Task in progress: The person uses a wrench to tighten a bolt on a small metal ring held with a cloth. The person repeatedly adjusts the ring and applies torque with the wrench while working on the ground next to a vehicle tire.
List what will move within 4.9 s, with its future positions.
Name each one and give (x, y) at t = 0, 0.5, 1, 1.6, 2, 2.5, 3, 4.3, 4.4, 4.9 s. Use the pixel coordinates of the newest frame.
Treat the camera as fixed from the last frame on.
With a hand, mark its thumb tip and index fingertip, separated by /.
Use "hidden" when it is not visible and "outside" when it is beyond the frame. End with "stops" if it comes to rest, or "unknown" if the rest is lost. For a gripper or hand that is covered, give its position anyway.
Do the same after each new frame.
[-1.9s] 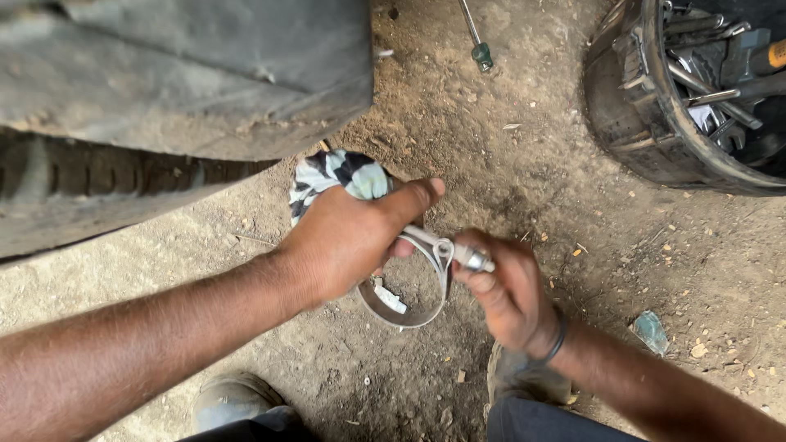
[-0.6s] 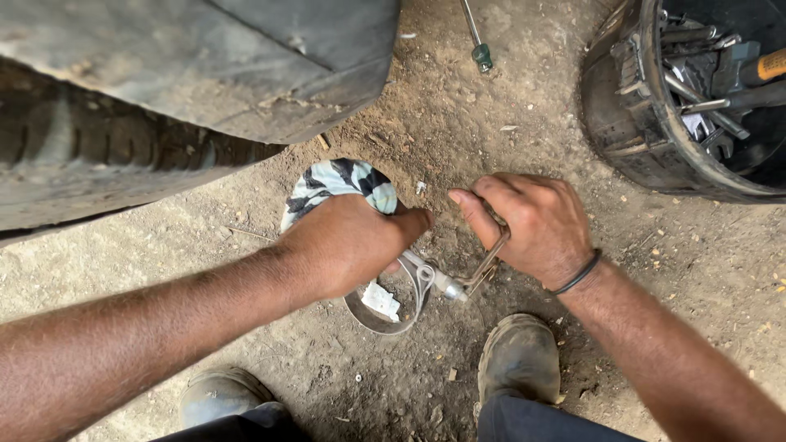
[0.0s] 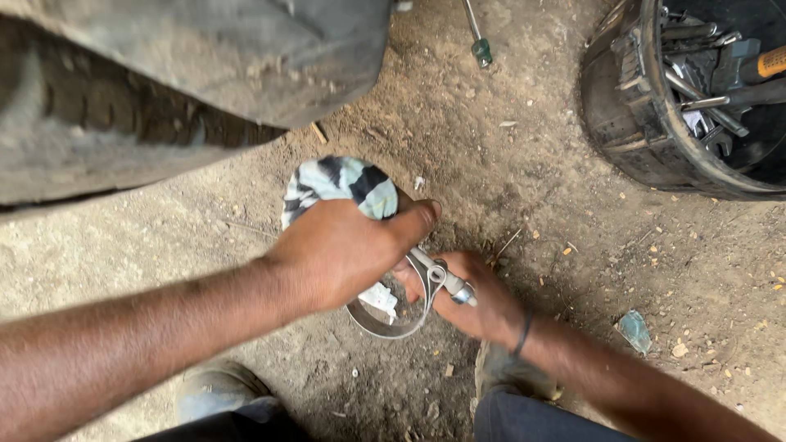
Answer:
metal ring clamp with bolt: (395, 291) (390, 268) (378, 279) (387, 288) (384, 284) (382, 293) (391, 293) (400, 256) (399, 262) (399, 272)
black and pale blue patterned cloth: (338, 187) (324, 173) (326, 183) (334, 187) (334, 187) (339, 190) (340, 189) (333, 147) (337, 152) (342, 178)
silver ring wrench: (459, 295) (487, 233) (481, 247) (448, 294) (478, 257) (469, 277) (453, 305) (518, 203) (515, 209) (502, 217)
left hand: (386, 246)/(421, 208) (381, 231)/(411, 194) (367, 244)/(397, 217) (375, 245)/(413, 211) (369, 246)/(406, 207) (369, 254)/(416, 216) (398, 239)/(432, 193) (400, 220)/(422, 184) (399, 225)/(427, 189) (410, 241)/(417, 217)
right hand: (402, 276)/(412, 297) (444, 202)/(449, 207) (437, 213)/(459, 224) (406, 279)/(414, 291) (442, 220)/(456, 237) (430, 248)/(445, 266) (405, 284)/(406, 305) (480, 147)/(498, 163) (475, 158)/(489, 167) (456, 174)/(472, 176)

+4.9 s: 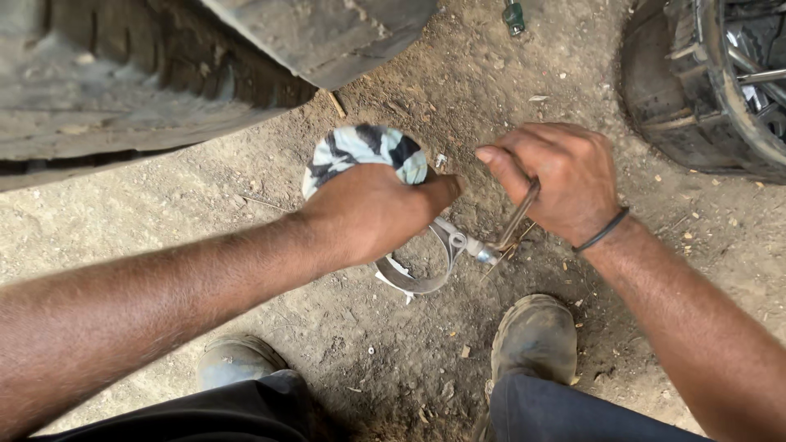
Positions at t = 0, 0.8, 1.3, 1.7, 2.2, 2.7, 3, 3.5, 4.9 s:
metal ring clamp with bolt: (420, 252) (451, 274) (449, 267) (450, 267) (359, 193) (420, 180) (428, 176) (430, 159) (425, 164)
black and pale blue patterned cloth: (362, 151) (387, 183) (387, 174) (388, 169) (254, 147) (325, 144) (336, 148) (333, 148) (347, 161)
silver ring wrench: (531, 196) (536, 206) (536, 210) (535, 219) (460, 165) (523, 196) (539, 221) (533, 224) (510, 229)
left hand: (433, 219)/(440, 194) (475, 221)/(445, 251) (473, 211)/(445, 249) (454, 209)/(461, 231) (373, 161)/(366, 170) (414, 130)/(399, 179) (426, 155)/(401, 170) (437, 140)/(399, 158) (441, 177)/(405, 180)
right hand: (484, 149)/(500, 152) (488, 181)/(489, 177) (507, 169)/(499, 175) (504, 171)/(493, 178) (430, 142)/(408, 181) (506, 204)/(481, 204) (528, 226)/(494, 218) (517, 228)/(479, 206) (490, 215)/(460, 234)

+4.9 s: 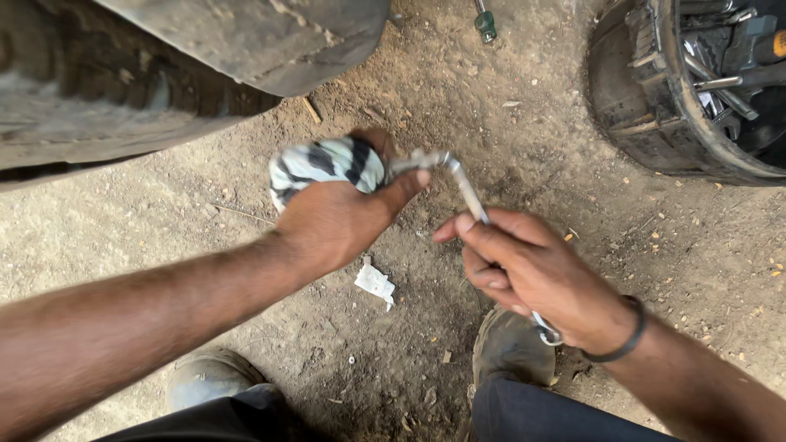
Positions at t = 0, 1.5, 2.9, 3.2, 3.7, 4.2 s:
metal ring clamp with bolt: (403, 169) (397, 200) (389, 200) (388, 195) (380, 189) (385, 182)
black and pale blue patterned cloth: (324, 167) (323, 168) (286, 173) (289, 166) (301, 172) (299, 166)
silver ring wrench: (489, 233) (450, 208) (441, 223) (446, 224) (455, 211) (509, 169)
left hand: (419, 183)/(384, 186) (379, 193)/(363, 186) (352, 174)/(320, 207) (356, 191)/(363, 170) (381, 174)/(370, 198) (379, 154)/(379, 186)
right hand: (469, 220)/(440, 239) (452, 215)/(455, 202) (440, 229)/(434, 210) (443, 241)/(430, 223) (457, 223)/(440, 214) (506, 199)/(488, 183)

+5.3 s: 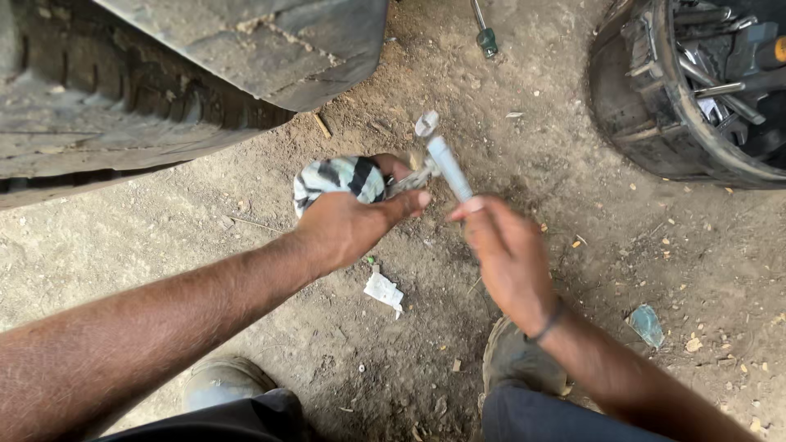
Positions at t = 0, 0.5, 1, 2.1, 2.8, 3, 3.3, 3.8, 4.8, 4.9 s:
silver ring wrench: (462, 193) (456, 195) (452, 191) (457, 190) (452, 186) (445, 194) (453, 184) (474, 174) (499, 175) (447, 196)
left hand: (416, 208)/(402, 200) (431, 197)/(417, 197) (423, 196)/(414, 208) (414, 188)/(400, 198) (398, 192)/(401, 186) (402, 196)/(397, 178) (398, 196)/(401, 189) (399, 204)/(403, 194) (376, 164)/(400, 197) (382, 161)/(395, 192)
right hand: (477, 209)/(454, 224) (479, 215)/(464, 219) (471, 209)/(459, 215) (461, 209)/(456, 209) (459, 205)/(449, 210) (468, 208)/(455, 210) (465, 203)/(451, 210) (477, 201)/(460, 205) (477, 212)/(461, 215) (468, 221)/(456, 220)

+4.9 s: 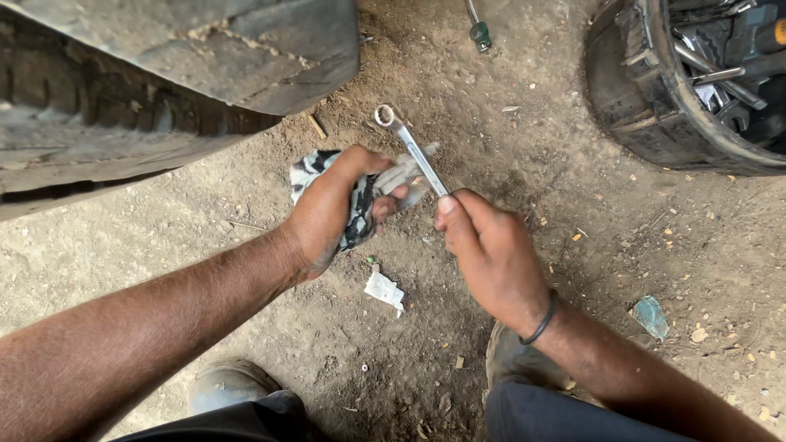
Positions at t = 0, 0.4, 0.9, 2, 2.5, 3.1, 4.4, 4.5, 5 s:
metal ring clamp with bolt: (403, 178) (404, 186) (408, 193) (395, 198) (397, 203) (390, 198) (438, 190) (437, 193) (437, 216)
black and pale blue patterned cloth: (332, 188) (332, 194) (334, 198) (323, 196) (331, 198) (321, 202) (312, 180) (319, 188) (332, 186)
silver ring wrench: (440, 190) (502, 160) (507, 156) (436, 195) (435, 193) (512, 141) (484, 167) (483, 162) (488, 159)
left hand: (373, 157)/(388, 189) (363, 122)/(388, 207) (361, 133)/(388, 210) (359, 113)/(380, 199) (362, 115)/(380, 199) (355, 123)/(380, 196) (391, 171)/(397, 185) (391, 191)/(399, 183) (406, 205)/(419, 198)
right hand: (462, 215)/(450, 215) (472, 203)/(457, 212) (478, 192)/(460, 213) (459, 203)/(452, 228) (458, 204)/(446, 225) (480, 193)/(462, 217) (453, 210)/(444, 188) (456, 208)/(442, 191) (487, 212)/(462, 205)

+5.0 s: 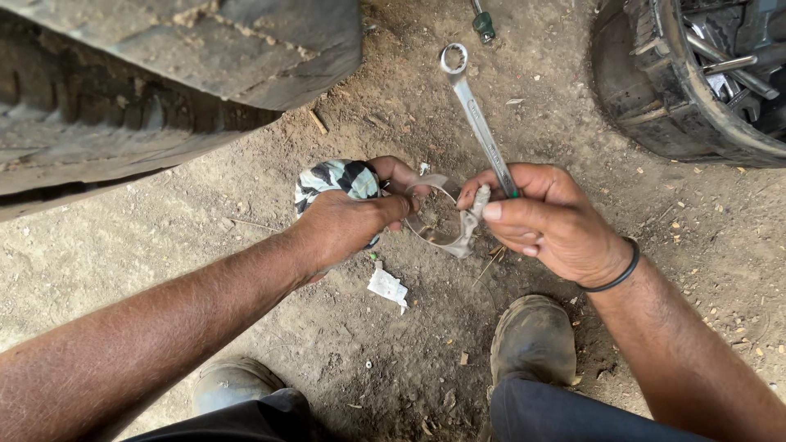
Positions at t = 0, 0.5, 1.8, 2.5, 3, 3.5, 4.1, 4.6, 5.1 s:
metal ring clamp with bolt: (442, 214) (425, 180) (386, 185) (382, 185) (378, 183) (381, 177) (378, 180) stops
black and pale blue patterned cloth: (335, 184) (340, 183) (315, 199) (311, 199) (302, 194) (302, 194) (300, 193) (301, 199) (305, 198)
silver ring wrench: (494, 155) (518, 142) (458, 163) (473, 149) (413, 192) (433, 133) (412, 188) (435, 129) hidden
left hand: (410, 203)/(424, 195) (410, 211)/(409, 213) (368, 204)/(379, 199) (365, 195)/(375, 205) (361, 188)/(369, 193) (354, 184)/(364, 190) (355, 183)/(362, 193) (358, 197)/(350, 198) (332, 238)/(326, 215)
right hand: (493, 209)/(467, 202) (504, 177)/(483, 164) (444, 192)/(431, 194) (453, 184)/(441, 187) (429, 204)/(429, 218) (449, 174)/(439, 183) (417, 189)/(419, 214) (449, 162)/(437, 191) (447, 163)/(438, 198)

